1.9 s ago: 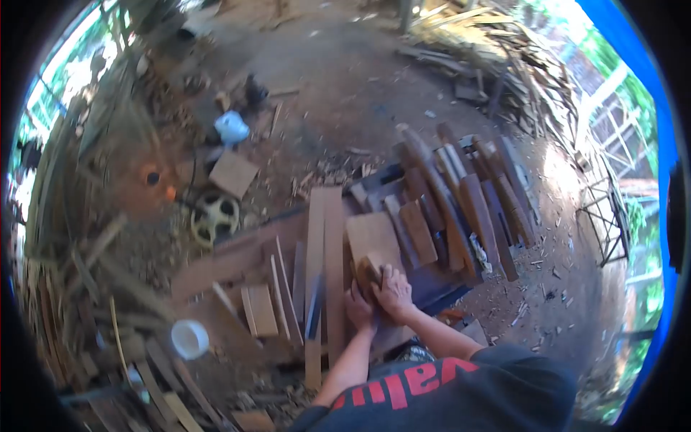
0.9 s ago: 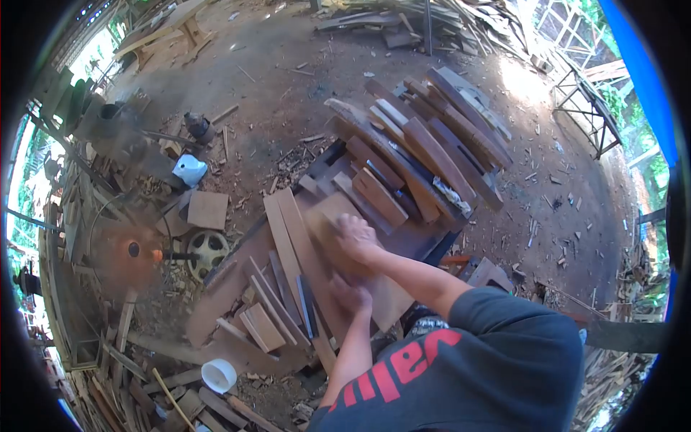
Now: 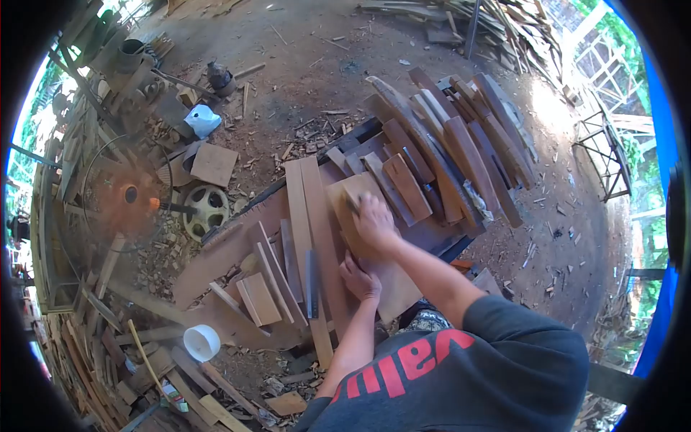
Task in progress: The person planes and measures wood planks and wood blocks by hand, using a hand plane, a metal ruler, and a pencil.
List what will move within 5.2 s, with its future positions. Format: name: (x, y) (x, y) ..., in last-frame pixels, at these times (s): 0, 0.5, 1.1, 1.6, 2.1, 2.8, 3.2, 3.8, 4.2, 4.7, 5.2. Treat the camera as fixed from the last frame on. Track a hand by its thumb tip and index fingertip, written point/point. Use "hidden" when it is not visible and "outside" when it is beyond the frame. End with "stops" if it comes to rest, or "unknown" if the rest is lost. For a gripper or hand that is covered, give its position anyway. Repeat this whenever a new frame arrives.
wide light wooden plank: (374, 244) (374, 244) (374, 244) (374, 244) (374, 244) (374, 244) (377, 246) (375, 249) (376, 252) (376, 269) (410, 356)
small wooden hand plane: (351, 208) (364, 239) (371, 255) (366, 249) (351, 206) (483, 183) (488, 149) hidden hidden hidden hidden
left hand: (362, 259)/(348, 252) (361, 258)/(347, 252) (359, 258)/(346, 253) (358, 259)/(348, 253) (360, 260)/(349, 254) (368, 257)/(348, 254) (373, 259)/(350, 257) (393, 319)/(389, 320) (388, 313)/(388, 313) (380, 312)/(373, 305) (391, 379)/(366, 367)
right hand: (355, 216)/(366, 197) (370, 248)/(379, 227) (378, 264)/(387, 245) (374, 259)/(379, 237) (356, 211)/(366, 194) (477, 197)/(489, 178) (474, 154)/(485, 135) (470, 145)/(476, 125) (423, 230)/(415, 217) (431, 250)/(422, 243) (430, 278)/(422, 236)

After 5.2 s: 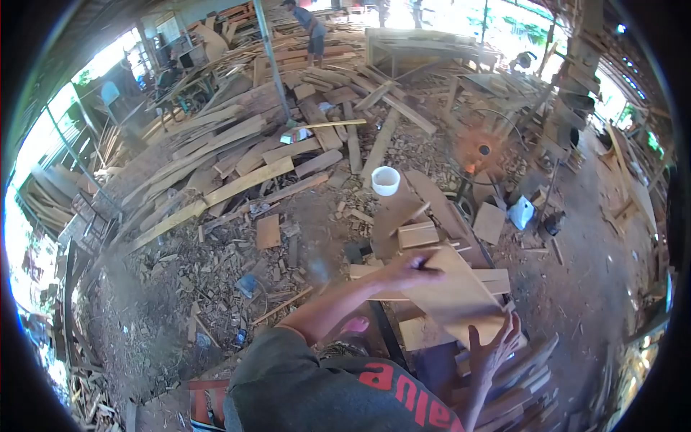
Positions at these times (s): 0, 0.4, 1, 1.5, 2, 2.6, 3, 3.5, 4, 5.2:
wide light wooden plank: (453, 294) (435, 301) (455, 300) (392, 305) (382, 299) (392, 296) (419, 294) stops
metal ruler: (424, 276) (424, 276) (424, 276) (424, 276) (424, 276) (443, 272) (445, 321) (428, 320) (428, 336) (424, 337)
left hand: (443, 278)/(448, 268) (426, 246)/(428, 236) (440, 274)/(434, 279) (410, 291)/(402, 290) (395, 278)/(387, 277) (412, 282)/(408, 277) (442, 285)/(440, 281) (426, 327)/(425, 331) (434, 334)/(431, 332) (432, 335)/(428, 329)
right hand: (473, 329)/(511, 311) (453, 316)/(452, 318) (455, 310)/(451, 309) (433, 306)/(437, 306) (428, 283)/(437, 274) (444, 284)/(448, 280) (441, 333)/(447, 330) (424, 333)/(429, 331) (487, 381)/(501, 378) (488, 373)/(497, 375)

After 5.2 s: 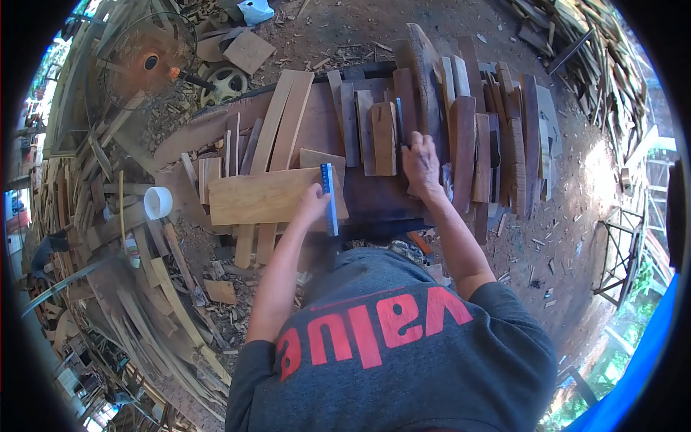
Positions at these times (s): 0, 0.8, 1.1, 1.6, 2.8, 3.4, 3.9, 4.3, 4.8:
long dark pencil-like marking tool: hidden (411, 173) (388, 223) (369, 247) (342, 202) (340, 208) (337, 230) (356, 261) (346, 222)
right hand: (405, 148)/(414, 138) (413, 175)/(410, 166) (387, 226)/(383, 229) (365, 255)/(374, 239) (339, 212)/(343, 192) (340, 216)/(341, 196) (340, 247)/(343, 226) (354, 278)/(355, 258) (345, 233)/(347, 213)

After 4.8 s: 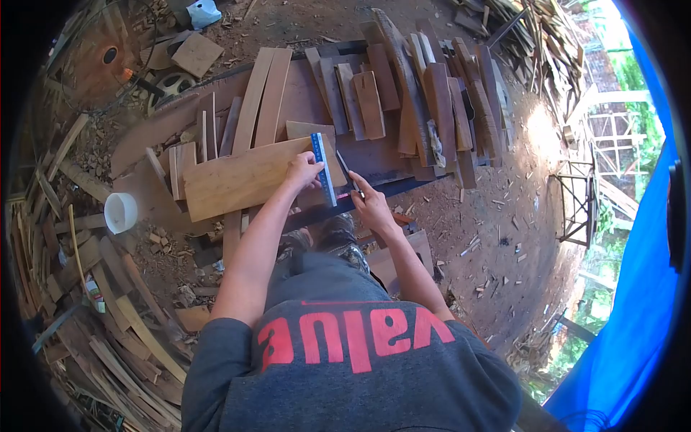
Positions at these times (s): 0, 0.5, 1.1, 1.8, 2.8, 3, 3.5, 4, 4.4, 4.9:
metal ruler: (324, 170) (325, 168) (325, 169) (296, 178) (292, 181) (290, 180) (286, 161) (289, 154) (288, 154) (282, 155)
long dark pencil-like marking tool: (353, 181) (342, 164) (343, 178) (385, 234) (341, 216) (334, 198) (325, 188) (319, 163) (321, 162) (311, 147)
left hand: (323, 164)/(318, 168) (325, 159)/(319, 165) (321, 163)/(320, 166) (292, 170)/(290, 176) (303, 184)/(306, 174) (299, 181)/(306, 175) (294, 161)/(302, 152) (299, 156)/(304, 148) (262, 165)/(259, 158) (249, 168)/(247, 165)
right hand: (355, 192)/(353, 172) (343, 172)/(341, 153) (347, 193)/(344, 170) (385, 248)/(386, 225) (345, 228)/(343, 210) (336, 211)/(334, 192) (328, 198)/(324, 178) (323, 174)/(320, 148) (331, 177)/(320, 152) (318, 155)/(321, 152)

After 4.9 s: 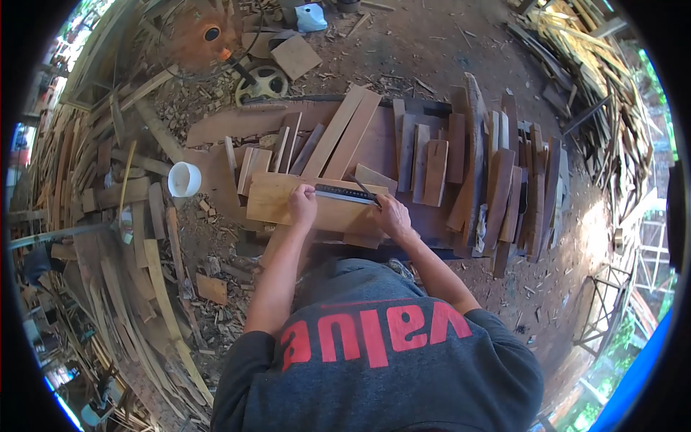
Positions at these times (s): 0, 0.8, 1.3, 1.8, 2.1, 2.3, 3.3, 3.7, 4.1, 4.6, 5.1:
metal ruler: (344, 194) (341, 193) (314, 184) (296, 181) (298, 180) (299, 183) stops
long dark pencil-like marking tool: (371, 197) (366, 182) (334, 176) (314, 169) (317, 168) (318, 171) stops
left hand: (313, 193)/(311, 190) (309, 195)/(295, 186) (309, 198)/(289, 183) (310, 197)/(287, 184) (311, 199)/(290, 183) (311, 198)/(289, 177) stops
right hand: (375, 207)/(379, 204) (372, 201)/(376, 190) (340, 193)/(343, 183) (325, 187)/(324, 178) (327, 186)/(325, 177) (328, 185)/(326, 176) (331, 186)/(329, 178) (329, 196)/(328, 175) stops

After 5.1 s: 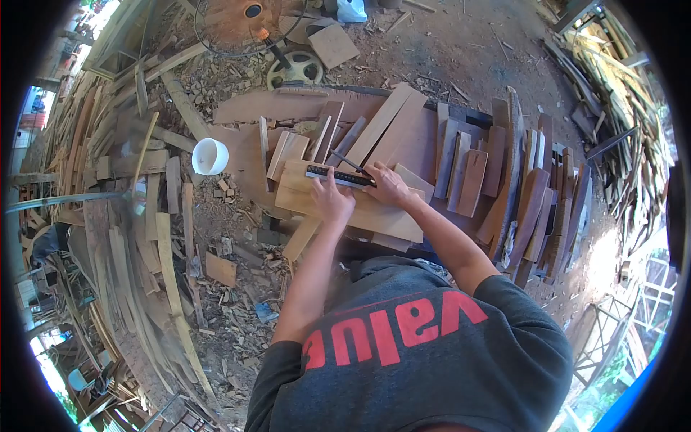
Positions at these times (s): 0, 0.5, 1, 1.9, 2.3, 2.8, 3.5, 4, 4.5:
wide light wooden plank: (349, 201) (349, 201) (349, 201) (352, 199) (353, 198) (371, 211) stops
metal ruler: (340, 177) (341, 178) (340, 178) (340, 178) (347, 186) (338, 223) (312, 215) (320, 212) (321, 213)
long dark pencil-like marking tool: (358, 168) (359, 167) (360, 166) (362, 169) (374, 187) (363, 243) (324, 242) (336, 260) (337, 264)
left hand: (348, 191)/(332, 167) (347, 192)/(331, 168) (347, 191)/(330, 168) (348, 192)/(332, 168) (293, 203)/(276, 188) (306, 230)/(295, 226) (316, 213)/(314, 213) (319, 208)/(312, 208) (320, 208)/(313, 208)
right hand: (367, 189)/(366, 173) (367, 189)/(367, 173) (367, 189)/(367, 172) (367, 189)/(370, 174) (369, 208)/(377, 198) (344, 253)/(352, 250) (308, 249)/(316, 246) (333, 263)/(335, 254) (335, 269)/(338, 260)

